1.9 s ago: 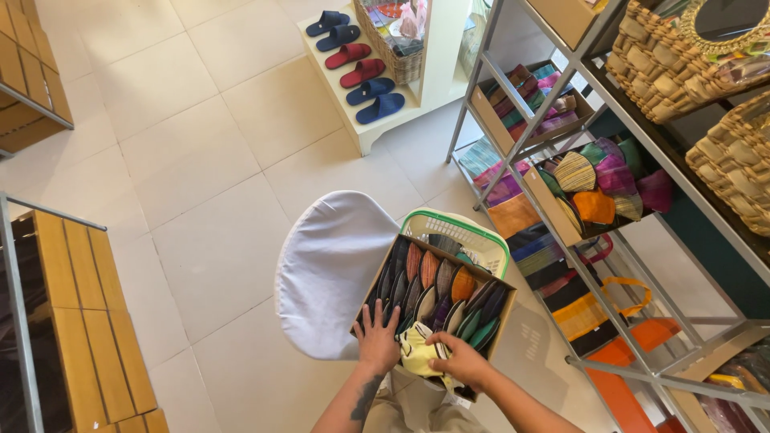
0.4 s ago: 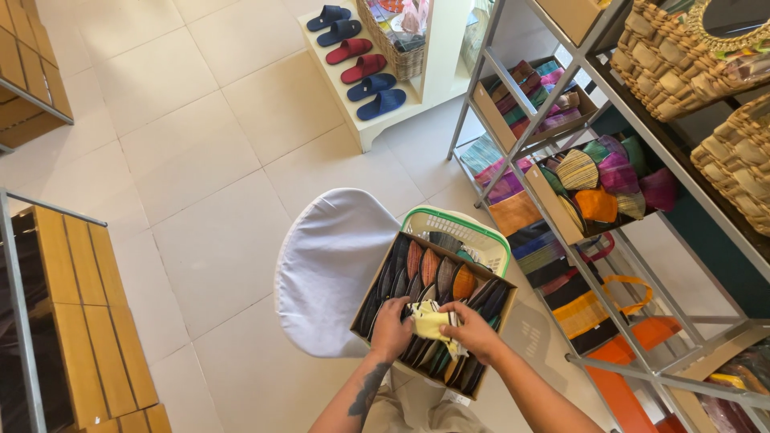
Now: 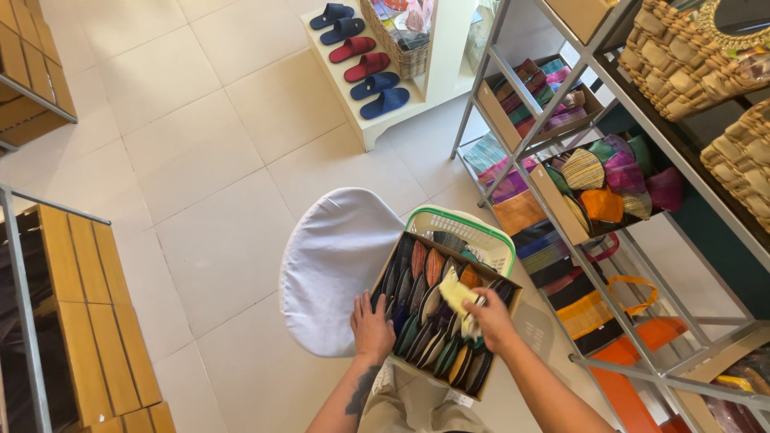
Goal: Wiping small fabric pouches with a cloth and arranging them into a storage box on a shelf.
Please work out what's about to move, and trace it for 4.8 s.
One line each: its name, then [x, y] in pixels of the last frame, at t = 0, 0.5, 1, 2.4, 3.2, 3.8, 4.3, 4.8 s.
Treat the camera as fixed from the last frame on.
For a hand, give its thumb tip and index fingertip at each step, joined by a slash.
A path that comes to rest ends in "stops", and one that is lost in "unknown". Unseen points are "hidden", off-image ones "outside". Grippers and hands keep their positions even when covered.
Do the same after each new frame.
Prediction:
yellow cloth: [458, 296] [443, 301] [419, 317] [467, 290] [439, 267] [472, 286] [420, 333] [450, 294]
left hand: [388, 323]/[381, 295] [389, 326]/[380, 298] [386, 322]/[379, 296] [394, 323]/[388, 294] [392, 327]/[382, 300] [395, 328]/[388, 298] [406, 332]/[406, 305] [389, 325]/[382, 298]
right hand: [464, 303]/[470, 292] [454, 302]/[457, 289] [428, 327]/[430, 313] [473, 298]/[483, 286] [443, 275]/[450, 263] [480, 294]/[486, 281] [427, 347]/[428, 329] [454, 310]/[461, 294]

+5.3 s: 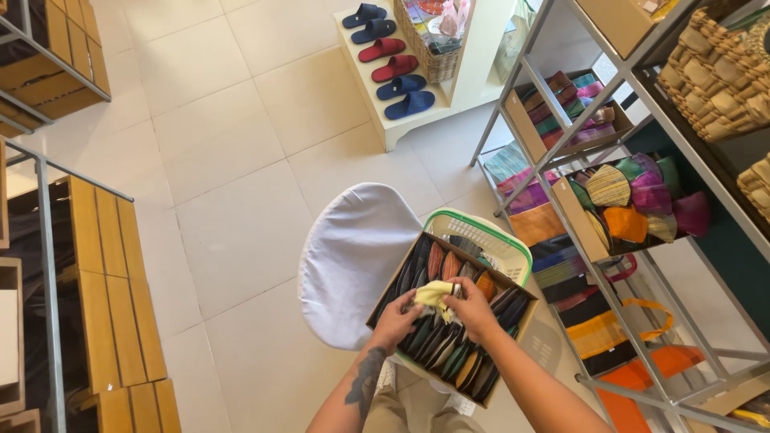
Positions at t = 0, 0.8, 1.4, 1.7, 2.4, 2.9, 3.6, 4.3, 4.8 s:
yellow cloth: [434, 296] [436, 294] [420, 299] [408, 313] [425, 290] [422, 293] [432, 267] [428, 336] [511, 290]
left hand: [422, 306]/[417, 292] [394, 316]/[387, 294] [402, 316]/[396, 292] [393, 317]/[385, 291] [401, 315]/[396, 287] [399, 315]/[396, 288] [399, 312]/[394, 281] [408, 303]/[403, 279] [425, 302]/[419, 284]
right hand: [442, 301]/[444, 286] [441, 311]/[446, 291] [429, 318]/[431, 295] [419, 333]/[418, 310] [430, 311]/[434, 290] [435, 311]/[433, 289] [446, 282]/[444, 261] [440, 351]/[437, 329] [509, 300]/[522, 285]

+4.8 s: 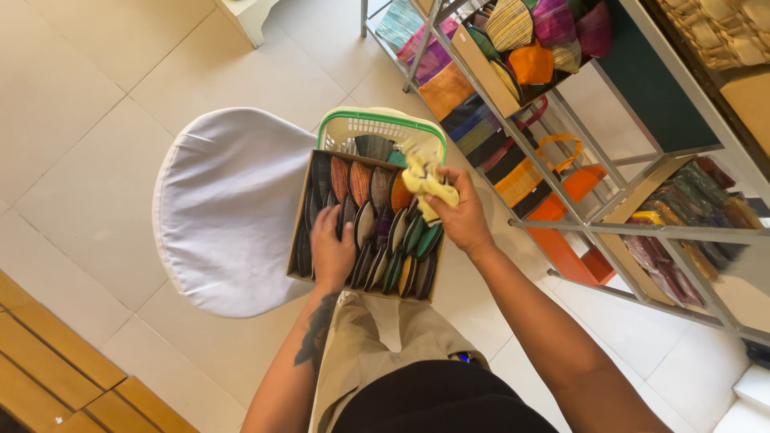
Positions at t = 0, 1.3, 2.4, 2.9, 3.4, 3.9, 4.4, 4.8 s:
yellow cloth: [427, 184] [405, 147] [520, 153] [392, 200] [378, 180] [411, 205] [459, 207] [575, 189]
cardboard box of small pouches: [369, 226] [371, 223] [425, 181] [441, 185] [463, 185] [472, 175] [485, 164] [502, 162]
left hand: [349, 224]/[337, 206] [335, 254]/[308, 232] [363, 203]/[359, 187] [375, 209]/[379, 195] [390, 202]/[387, 187] [379, 187]/[399, 186] [397, 172]/[399, 166] [409, 162]/[414, 162]
right hand: [427, 196]/[437, 175] [404, 180]/[400, 167] [506, 162]/[514, 154] [415, 219]/[403, 198] [392, 201]/[383, 177] [431, 241]/[422, 215] [465, 248]/[459, 221] [575, 218]/[577, 191]

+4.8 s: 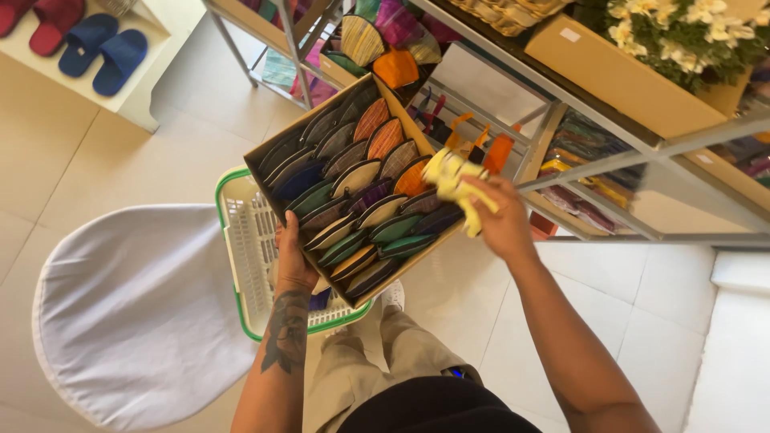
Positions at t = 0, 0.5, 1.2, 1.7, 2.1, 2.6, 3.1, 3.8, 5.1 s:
yellow cloth: [455, 182] [471, 212] [588, 196] [472, 173] [383, 220] [537, 265] [571, 256] [558, 223] [538, 195]
cardboard box of small pouches: [357, 189] [378, 209] [434, 225] [461, 233] [443, 222] [452, 222] [489, 232] [482, 200] [497, 129]
left hand: [287, 212]/[299, 207] [308, 203]/[323, 196] [366, 263]/[368, 212] [392, 264]/[398, 211] [371, 255]/[379, 219] [382, 251]/[389, 205] [431, 251]/[432, 208] [435, 205]/[439, 180] [450, 133]/[451, 120]
right hand: [465, 208]/[458, 183] [456, 208]/[463, 200] [556, 212]/[585, 197] [472, 196]/[474, 172] [403, 248]/[393, 226] [519, 258]/[531, 251] [558, 267]/[558, 262] [547, 238]/[548, 230] [532, 192]/[539, 189]

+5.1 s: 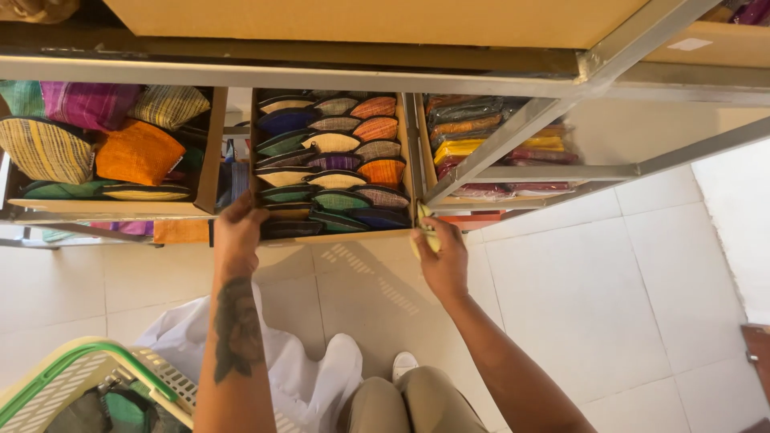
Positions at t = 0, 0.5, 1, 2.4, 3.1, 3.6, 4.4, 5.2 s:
yellow cloth: [425, 231] [407, 251] [407, 246] [361, 240] [382, 300] outside outside outside
dark green woven pouch: [193, 415] [193, 415] [193, 415] [193, 415] [193, 415] [193, 415] [175, 417] outside
left hand: [263, 210]/[258, 188] [260, 225]/[255, 201] [266, 216]/[260, 196] [303, 219]/[269, 187] [230, 384]/[301, 321] outside/[252, 401] outside outside
right hand: [414, 233]/[424, 220] [409, 221]/[409, 226] [414, 215]/[411, 214] [376, 256]/[378, 234] [385, 315]/[387, 270] outside outside outside

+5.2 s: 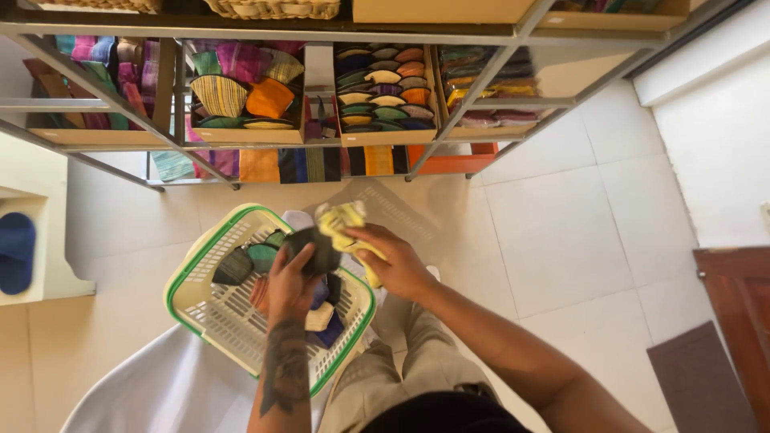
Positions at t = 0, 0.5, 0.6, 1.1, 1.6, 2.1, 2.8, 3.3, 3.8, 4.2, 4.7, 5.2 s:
yellow cloth: [346, 230] [385, 176] [431, 157] [459, 190] [426, 169] [424, 172] [379, 211] [422, 240] [453, 207] [450, 132] [425, 121] [418, 122]
dark green woven pouch: [312, 251] [379, 210] [387, 189] [373, 180] [386, 202] [386, 204] [383, 179] [387, 213] [412, 173] [418, 94] [416, 74] [416, 81]
left hand: [308, 248]/[304, 235] [381, 196]/[378, 176] [383, 191]/[381, 171] [355, 181]/[356, 167] [352, 168]/[398, 156] [364, 184]/[401, 171] [352, 173]/[391, 149] [377, 198]/[362, 171] [393, 181]/[386, 184] [404, 101]/[397, 102] [406, 76]/[402, 74] [404, 81]/[398, 74]
right hand: [359, 254]/[348, 229] [403, 212]/[392, 179] [440, 189]/[440, 151] [459, 194]/[461, 167] [434, 202]/[430, 166] [427, 206]/[425, 170] [395, 260]/[378, 234] [403, 240]/[412, 233] [440, 184]/[443, 178] [445, 112]/[442, 104] [426, 99]/[435, 86] [419, 100]/[429, 89]

